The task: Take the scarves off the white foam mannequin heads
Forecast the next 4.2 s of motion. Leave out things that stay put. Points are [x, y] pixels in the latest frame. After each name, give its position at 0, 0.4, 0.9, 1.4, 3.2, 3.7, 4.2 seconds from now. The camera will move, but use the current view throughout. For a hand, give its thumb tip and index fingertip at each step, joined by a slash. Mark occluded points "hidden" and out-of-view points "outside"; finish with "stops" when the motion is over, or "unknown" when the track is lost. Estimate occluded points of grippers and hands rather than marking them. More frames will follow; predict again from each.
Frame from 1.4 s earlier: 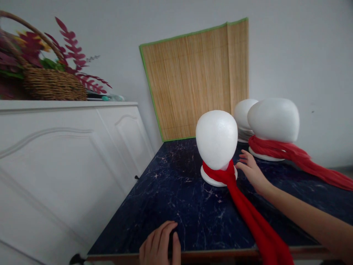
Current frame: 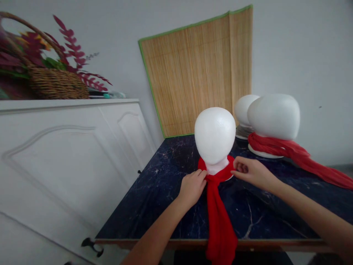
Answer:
white foam mannequin head: [215, 136] [215, 136] [215, 136] [215, 136] [169, 120] [162, 127] [162, 126]
deep red scarf: [214, 193] [209, 190] [209, 172] [211, 180] [208, 156] stops
left hand: [205, 180]/[207, 177] [196, 183]/[199, 182] [172, 172]/[175, 171] [177, 165]/[180, 162] [178, 142]/[167, 135] [169, 140]/[163, 137] [169, 155]/[167, 158]
right hand: [232, 171]/[234, 169] [240, 174]/[237, 175] [265, 167]/[256, 163] [233, 181]/[228, 176] [212, 171]/[210, 152] unknown

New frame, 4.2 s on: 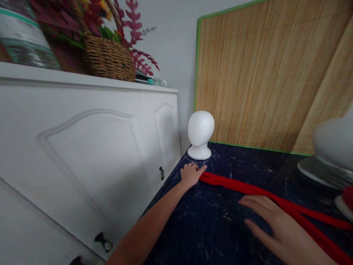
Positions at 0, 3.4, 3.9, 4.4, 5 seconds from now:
white foam mannequin head: hidden outside outside [287, 173] [280, 169]
deep red scarf: [259, 193] [220, 260] stops
coral red scarf: [349, 197] outside [342, 253] outside outside
right hand: [241, 209]/[232, 195] outside outside [330, 248]/[317, 237] [311, 231]/[328, 236]

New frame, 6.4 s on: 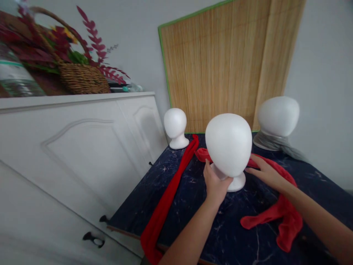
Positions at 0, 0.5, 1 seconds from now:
white foam mannequin head: [228, 145] [166, 134] [163, 140]
left hand: [233, 179]/[209, 160] [183, 154]/[172, 148] [169, 156]/[163, 152]
right hand: [247, 168]/[245, 155] [227, 176]/[229, 159] [215, 167]/[219, 153]

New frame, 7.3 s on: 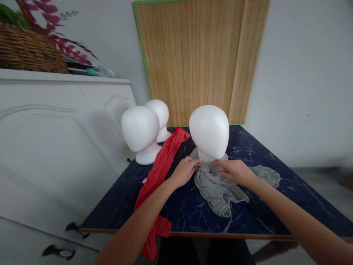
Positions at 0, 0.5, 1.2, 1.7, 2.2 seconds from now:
sheer gray scarf: [212, 182] [209, 174] [212, 174] [208, 177] [215, 165]
left hand: [194, 169]/[202, 165] [191, 165]/[199, 168] [190, 173]/[198, 169] [191, 176]/[194, 175] [179, 160]/[179, 164]
right hand: [221, 170]/[216, 164] [230, 165]/[230, 165] [231, 167]/[226, 161] [220, 172]/[218, 170] [253, 159]/[250, 159]

